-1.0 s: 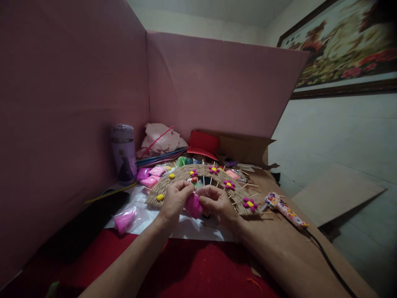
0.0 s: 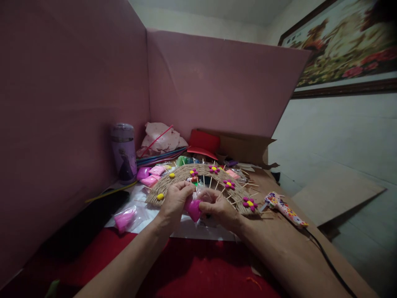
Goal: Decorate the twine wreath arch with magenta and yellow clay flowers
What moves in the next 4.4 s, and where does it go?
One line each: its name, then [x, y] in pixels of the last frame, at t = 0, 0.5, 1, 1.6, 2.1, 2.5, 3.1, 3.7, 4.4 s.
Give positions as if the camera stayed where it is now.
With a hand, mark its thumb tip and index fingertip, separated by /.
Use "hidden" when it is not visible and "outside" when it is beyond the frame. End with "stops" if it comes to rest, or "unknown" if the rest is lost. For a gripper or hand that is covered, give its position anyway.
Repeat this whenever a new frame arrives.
small clear bag of magenta clay: [194, 208] [193, 207] [197, 199] [199, 193] [195, 197] [194, 196] [196, 194] [196, 197] [195, 198]
left hand: [198, 187]/[193, 194] [198, 188]/[194, 193] [194, 178]/[191, 186] [195, 179]/[188, 190] [194, 178]/[187, 190] [191, 177]/[186, 189] [195, 180]/[189, 189] [197, 183]/[187, 191] [194, 183]/[185, 191]
right hand: [198, 206]/[198, 202] [196, 209]/[193, 202] [198, 201]/[200, 197] [200, 195]/[200, 185] [199, 200]/[200, 195] [199, 200]/[196, 192] [201, 197]/[197, 188] [199, 204]/[198, 195] [200, 203]/[200, 197]

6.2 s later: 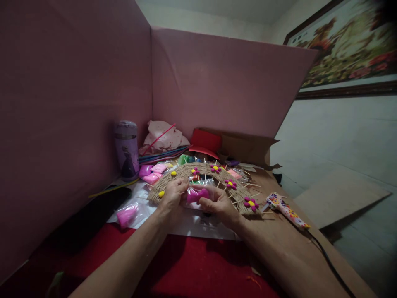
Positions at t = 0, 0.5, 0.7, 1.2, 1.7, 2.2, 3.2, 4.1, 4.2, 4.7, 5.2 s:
small clear bag of magenta clay: [197, 195] [200, 194] [197, 191] [197, 186] [202, 180] [198, 179] [199, 179] [195, 183] [193, 183] [198, 183] [194, 181]
left hand: [195, 179]/[190, 185] [196, 179]/[188, 188] [192, 178]/[185, 186] [192, 179]/[186, 186] [194, 172]/[196, 181] [195, 174]/[192, 185] [198, 179]/[190, 188] [201, 193]/[201, 199] [201, 193]/[202, 199] [198, 190]/[197, 198] [199, 190]/[199, 197]
right hand: [200, 200]/[194, 188] [198, 201]/[202, 195] [200, 197]/[200, 191] [205, 190]/[204, 176] [213, 182]/[215, 186] [214, 186]/[207, 179] [211, 186]/[210, 182] [205, 200]/[199, 193] [204, 197]/[201, 193] [207, 195]/[199, 190] [206, 195]/[197, 191]

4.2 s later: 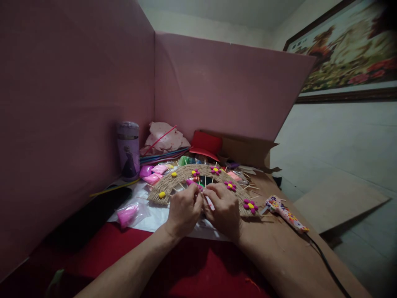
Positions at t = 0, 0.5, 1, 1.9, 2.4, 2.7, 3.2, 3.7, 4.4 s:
small clear bag of magenta clay: [194, 184] [199, 184] [194, 182] [191, 185] [190, 187] [202, 193] [199, 186] [199, 187] [197, 188]
left hand: [202, 194]/[202, 200] [198, 191]/[197, 198] [200, 191]/[199, 198] [202, 193]/[202, 198] [204, 198]/[205, 203] [200, 187]/[202, 188] [194, 179]/[189, 187] [193, 178]/[188, 186] [189, 177]/[184, 186]
right hand: [204, 198]/[201, 194] [207, 196]/[199, 191] [207, 196]/[198, 192] [206, 196]/[197, 190] [205, 195]/[197, 190] [208, 192]/[202, 189] [209, 190]/[204, 184] [211, 191]/[204, 186] [207, 191]/[207, 195]

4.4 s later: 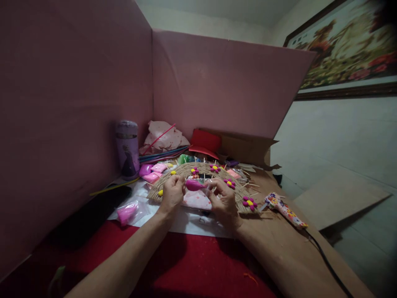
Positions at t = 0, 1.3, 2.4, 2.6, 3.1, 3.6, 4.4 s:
left hand: [188, 174]/[183, 184] [189, 174]/[183, 185] [197, 181]/[191, 187] [196, 182]/[192, 186] [198, 180]/[193, 188] [198, 182]/[192, 187] [195, 177]/[189, 184]
right hand: [206, 189]/[206, 192] [204, 187]/[204, 190] [203, 189]/[202, 184] [203, 190]/[201, 183] [204, 188]/[203, 189] [201, 192]/[199, 187] [204, 190]/[203, 186]

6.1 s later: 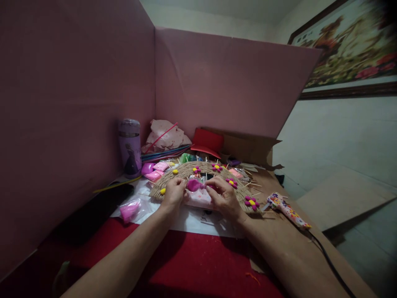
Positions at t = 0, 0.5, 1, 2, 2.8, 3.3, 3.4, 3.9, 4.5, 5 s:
small clear bag of magenta clay: [195, 185] [195, 184] [202, 176] [199, 179] [201, 183] [199, 184] [200, 183] [199, 184] [198, 182] [197, 181]
left hand: [192, 178]/[185, 186] [191, 176]/[187, 184] [207, 192]/[205, 187] [200, 187]/[200, 192] [202, 184]/[201, 184] [198, 190]/[198, 192] [197, 191]/[197, 192] [205, 196]/[205, 198] [201, 178]/[197, 185] [202, 180]/[193, 184]

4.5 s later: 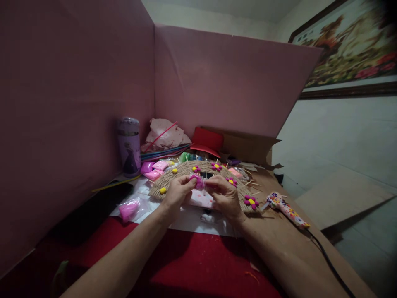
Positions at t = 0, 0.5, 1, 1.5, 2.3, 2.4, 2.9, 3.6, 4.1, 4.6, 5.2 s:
small clear bag of magenta clay: [198, 181] [197, 180] [199, 186] [199, 191] [206, 220] [206, 219] [210, 225] [192, 219] [196, 192] [199, 186] [199, 189]
left hand: [200, 177]/[196, 184] [201, 179]/[193, 183] [199, 179]/[196, 176] [199, 187]/[207, 188] [213, 201]/[203, 202] [213, 198]/[204, 201] [215, 206]/[208, 205] [208, 195]/[200, 198] [190, 169]/[187, 178] [201, 179]/[197, 182] [199, 184]/[198, 183]
right hand: [206, 187]/[203, 184] [204, 188]/[202, 179] [206, 188]/[203, 185] [205, 193]/[200, 192] [213, 208]/[208, 206] [213, 208]/[209, 205] [215, 210]/[211, 208] [201, 215]/[194, 210] [204, 191]/[201, 193] [205, 191]/[202, 181] [201, 194]/[198, 188]

